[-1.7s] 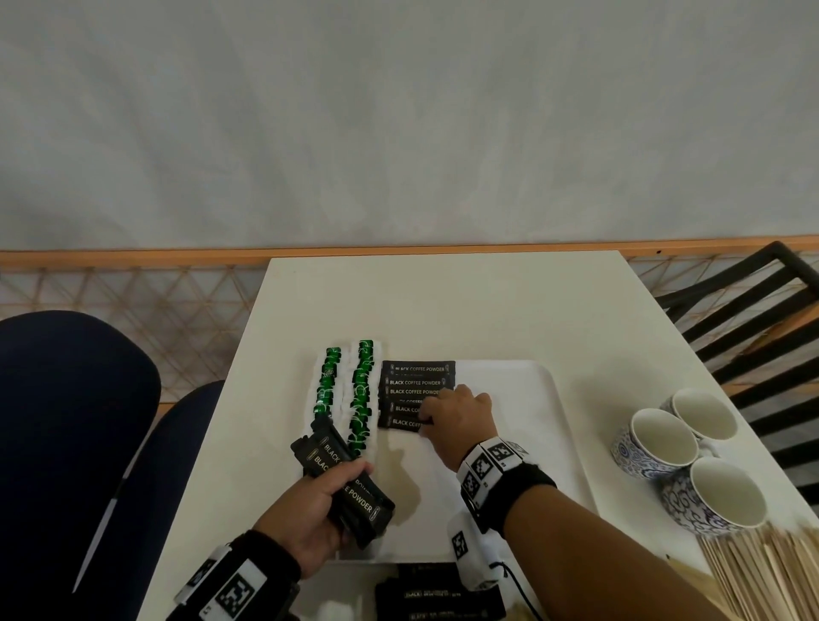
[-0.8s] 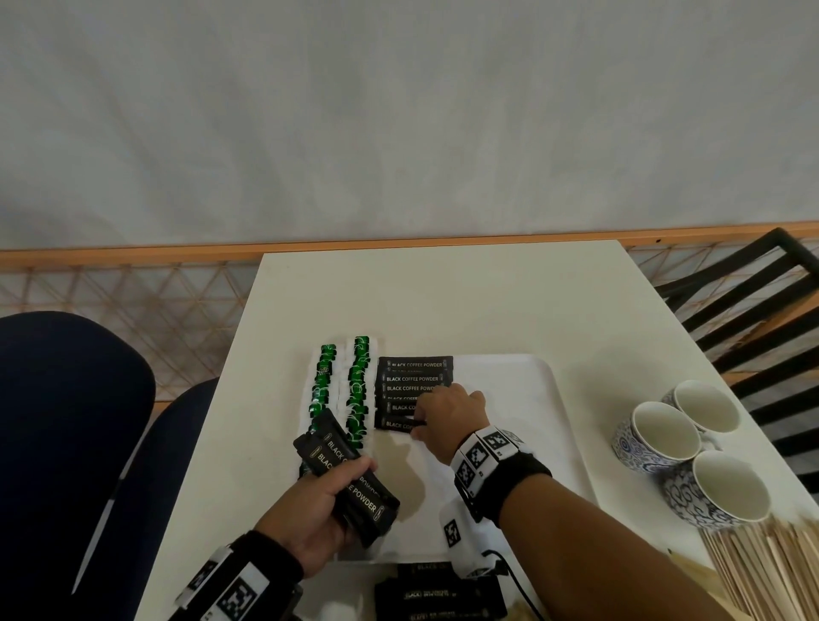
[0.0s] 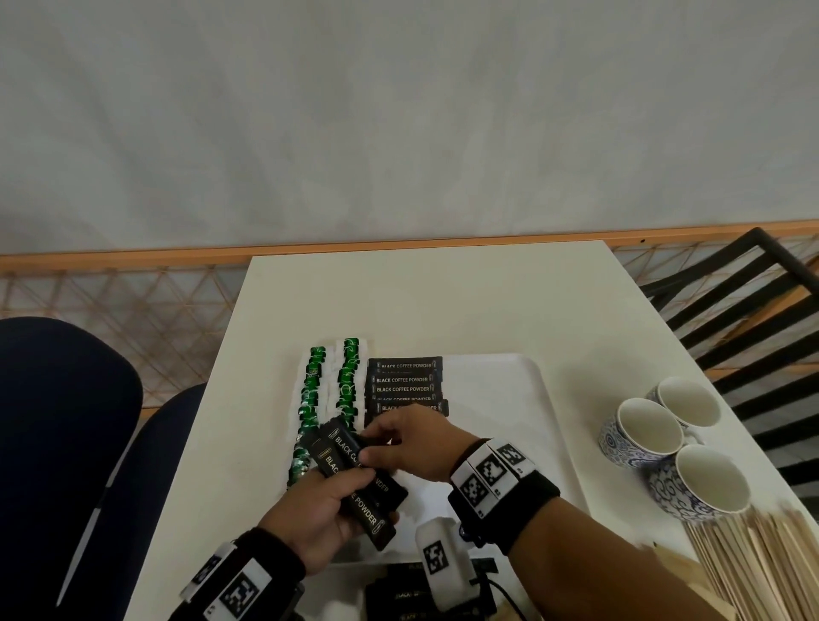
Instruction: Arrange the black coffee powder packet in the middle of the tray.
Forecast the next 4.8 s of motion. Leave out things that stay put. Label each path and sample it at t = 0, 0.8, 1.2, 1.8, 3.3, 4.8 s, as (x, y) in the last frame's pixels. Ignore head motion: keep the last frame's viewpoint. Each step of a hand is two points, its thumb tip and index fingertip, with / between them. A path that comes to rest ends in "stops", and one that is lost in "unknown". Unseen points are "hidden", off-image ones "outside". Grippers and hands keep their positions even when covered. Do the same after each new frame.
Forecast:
bunch of black coffee packets: (354, 481) (336, 478) (335, 479) (334, 479) (333, 480) (328, 495)
black coffee powder packet: (366, 464) (405, 440) (405, 433) (400, 443) hidden hidden
left hand: (378, 475)/(389, 458) (359, 469)/(370, 461) (360, 472)/(367, 460) (359, 473)/(363, 461) (362, 466)/(365, 460) (354, 482)/(363, 458)
right hand: (360, 452)/(360, 443) (408, 439)/(415, 432) (404, 433)/(408, 419) (399, 441)/(411, 436) (406, 422)/(405, 423) (402, 444)/(399, 439)

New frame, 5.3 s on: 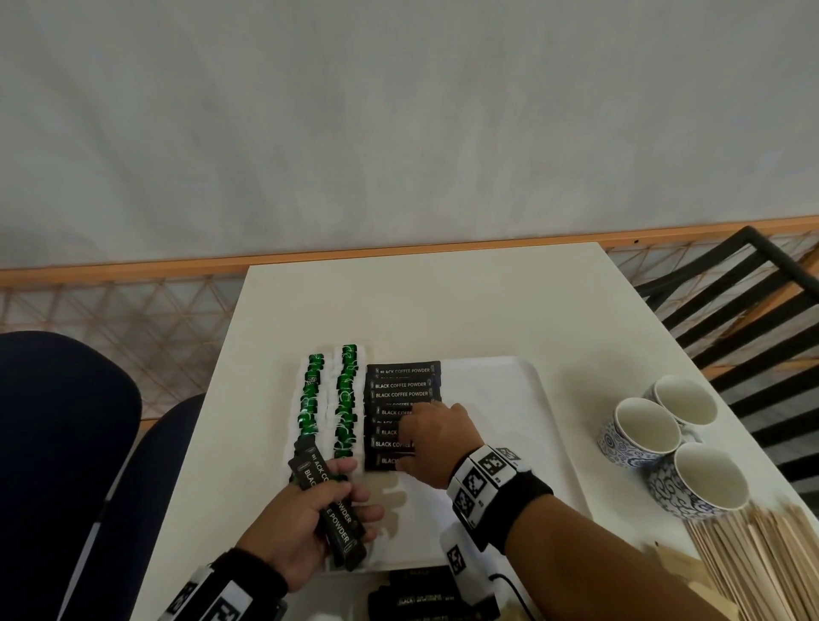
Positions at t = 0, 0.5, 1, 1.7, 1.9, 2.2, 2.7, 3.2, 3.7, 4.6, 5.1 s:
bunch of black coffee packets: (328, 502) (333, 495) (346, 507) (343, 499) (341, 500) (334, 490) (326, 499) (325, 502) (359, 479) (401, 483) (410, 488)
black coffee powder packet: hidden (343, 477) (373, 466) (398, 468) (399, 466) hidden hidden hidden hidden hidden hidden
black coffee powder packet: hidden hidden hidden hidden hidden (371, 506) (404, 478) (399, 477) hidden hidden hidden
left hand: (351, 490)/(362, 468) (355, 493)/(369, 474) (374, 486)/(384, 471) (338, 497)/(355, 468) (346, 494)/(357, 473) (358, 485)/(363, 468) (329, 457)/(352, 469) (328, 460)/(355, 475) (351, 471)/(361, 461) (324, 474)/(329, 489) (350, 524)/(346, 542)
right hand: (397, 455)/(406, 435) (398, 444)/(400, 430) (367, 460)/(379, 464) (405, 452)/(405, 447) (395, 448)/(397, 442) (361, 495)/(372, 479) (417, 470)/(423, 469) (409, 464)/(414, 454) (372, 477)/(375, 475) (427, 476)/(428, 473) (408, 542)/(417, 513)

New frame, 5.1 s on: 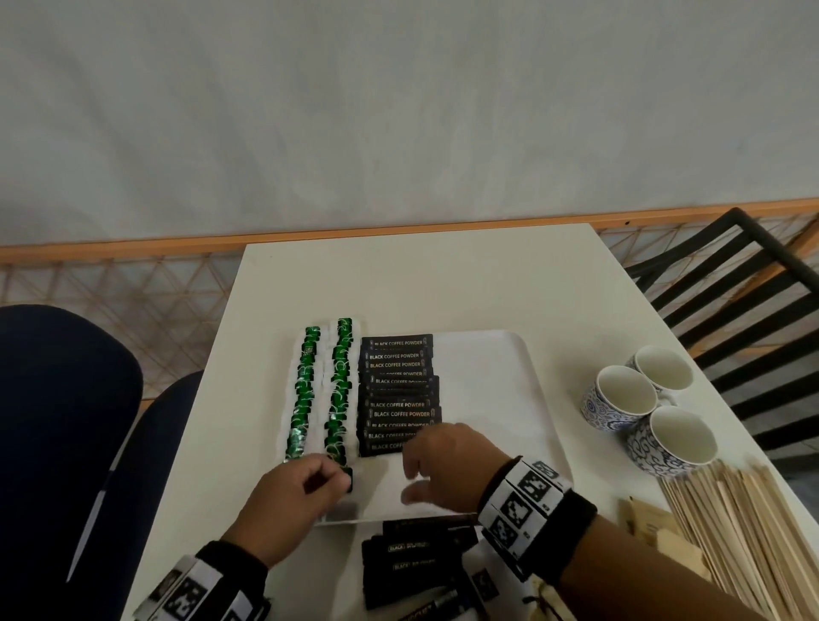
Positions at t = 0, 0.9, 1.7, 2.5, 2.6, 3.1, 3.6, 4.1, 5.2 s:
bunch of black coffee packets: (417, 563) (390, 589) (380, 591) (336, 479) (334, 479) (318, 485) (313, 488) (312, 489) (328, 488)
black coffee powder packet: hidden hidden hidden hidden hidden (400, 438) (393, 451) (395, 470) hidden
left hand: (345, 478)/(341, 494) (395, 617)/(393, 527) (381, 606)/(386, 567) (344, 449)/(369, 427) (342, 447)/(365, 437) (327, 455)/(346, 450) (322, 459)/(338, 453) (319, 462)/(336, 453) (340, 467)/(355, 461)
right hand: (398, 494)/(408, 470) (419, 580)/(441, 587) (401, 561)/(409, 555) (333, 475)/(351, 471) (335, 462)/(361, 473) (421, 465)/(407, 439) (408, 458)/(396, 448) (411, 471)/(413, 458) (362, 467)/(375, 464)

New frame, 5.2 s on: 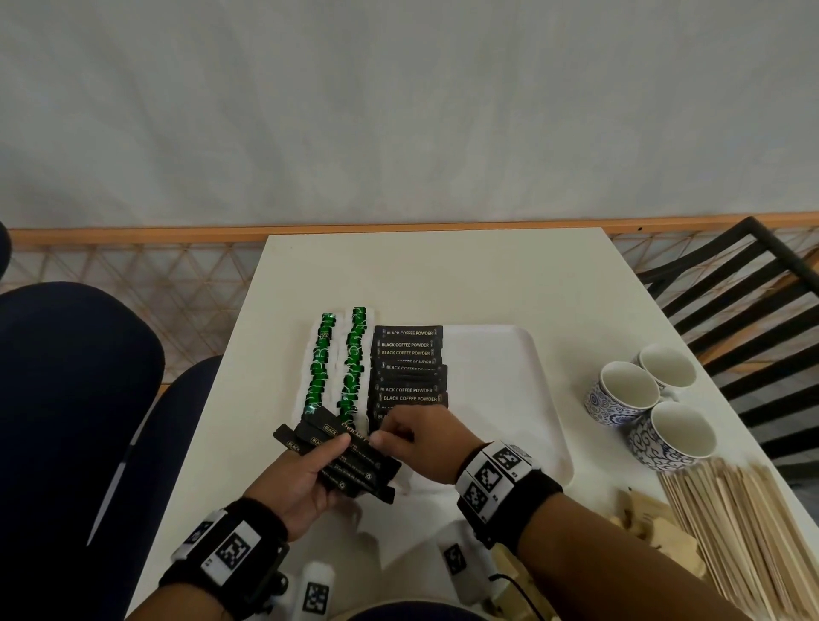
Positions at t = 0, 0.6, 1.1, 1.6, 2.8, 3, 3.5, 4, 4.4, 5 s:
bunch of black coffee packets: (339, 456) (328, 469) (329, 468) (330, 468) (347, 473) (350, 473) (324, 479) (324, 478) (331, 480) (341, 480)
black coffee powder packet: (358, 442) (406, 441) (404, 445) (406, 451) hidden hidden hidden hidden hidden hidden
black coffee powder packet: hidden hidden hidden hidden (371, 456) (372, 452) (405, 460) (406, 469) (407, 465) hidden
black coffee powder packet: hidden hidden hidden hidden hidden hidden hidden hidden (343, 465) (385, 441)
left hand: (351, 438)/(364, 437) (345, 443)/(346, 440) (347, 441)/(347, 440) (348, 443)/(348, 439) (371, 455)/(381, 444) (373, 453)/(380, 443) (347, 457)/(350, 461) (347, 459)/(349, 461) (346, 471)/(350, 468) (363, 465)/(364, 462)
right hand: (371, 440)/(383, 440) (416, 456)/(421, 458) (404, 454)/(408, 437) (406, 452)/(408, 432) (377, 468)/(383, 450) (372, 461)/(379, 450) (421, 480)/(422, 476) (409, 470)/(408, 452) (414, 461)/(411, 448) (402, 452)/(399, 447)

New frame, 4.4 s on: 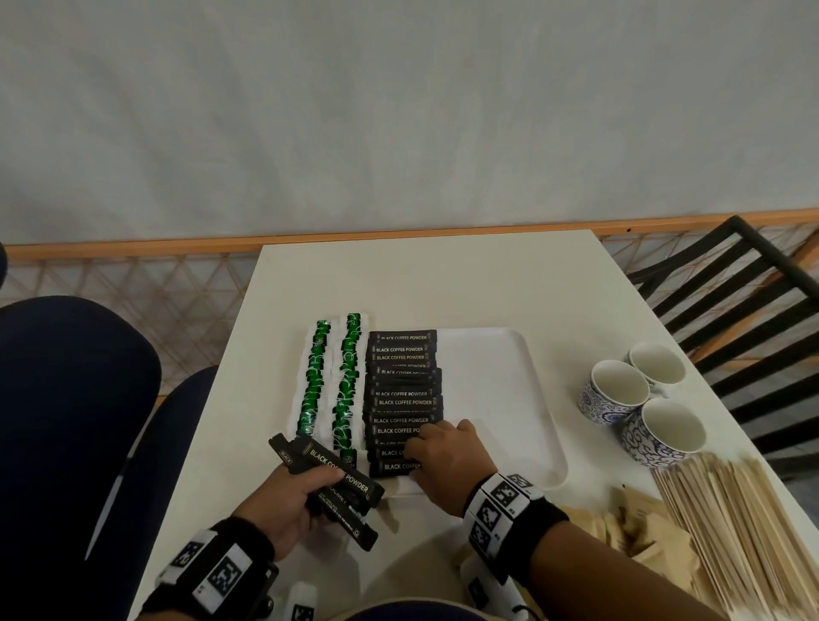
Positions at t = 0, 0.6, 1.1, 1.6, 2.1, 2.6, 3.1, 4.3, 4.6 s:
bunch of black coffee packets: (328, 485) (337, 484) (320, 487) (321, 489) (323, 490) (343, 489) (325, 487) (369, 488) (376, 516)
black coffee powder packet: (339, 470) (380, 444) (405, 487) (405, 488) (403, 476) hidden hidden hidden hidden
black coffee powder packet: hidden hidden hidden hidden hidden (356, 467) (411, 467) hidden hidden
left hand: (342, 475)/(346, 473) (359, 470)/(359, 466) (342, 468)/(343, 463) (340, 469)/(340, 466) (343, 470)/(345, 466) (358, 482)/(367, 462) (335, 463)/(340, 453) (370, 439)/(385, 413) (372, 438)/(394, 428)
right hand: (409, 464)/(407, 451) (397, 455)/(394, 450) (413, 469)/(416, 469) (410, 476)/(413, 467) (408, 466)/(411, 458) (376, 482)/(380, 468) (436, 465)/(430, 463) (370, 473)/(381, 479) (386, 462)/(398, 461)

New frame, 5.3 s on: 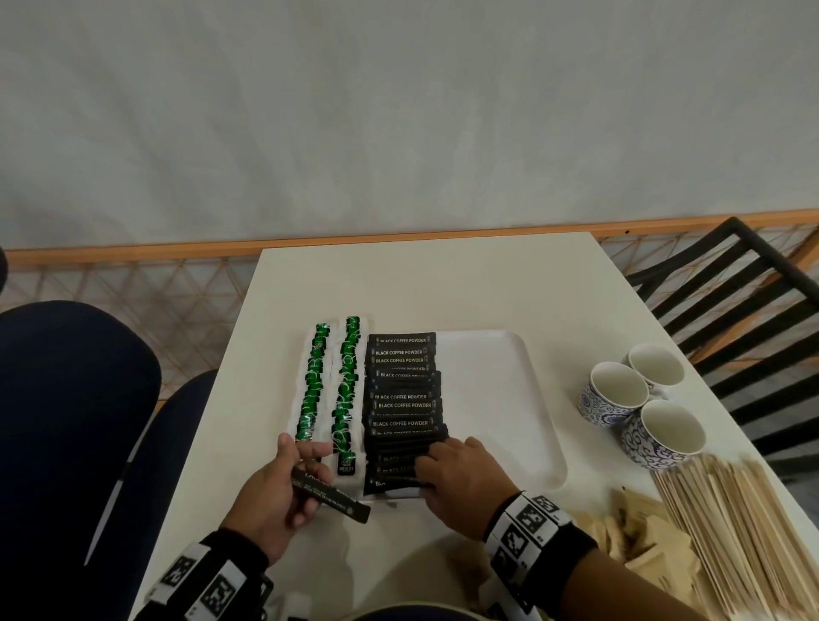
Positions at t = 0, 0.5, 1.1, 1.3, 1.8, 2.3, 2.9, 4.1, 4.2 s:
bunch of black coffee packets: (328, 493) (328, 491) (379, 470) (385, 469) (399, 487) (402, 485) (414, 485) hidden hidden
left hand: (286, 434)/(330, 453) (321, 453)/(336, 462) (360, 494)/(363, 467) (365, 490)/(370, 467) (372, 487)/(383, 466) (384, 504)/(385, 492) (388, 508)/(393, 457) (373, 503)/(398, 435) (375, 511)/(401, 436)
right hand: (423, 500)/(427, 494) (412, 478)/(417, 468) (401, 481)/(396, 475) (398, 472)/(399, 466) (429, 478)/(423, 471) (424, 476)/(418, 471) (442, 441)/(442, 419) (431, 398)/(429, 412) (439, 387)/(438, 397)

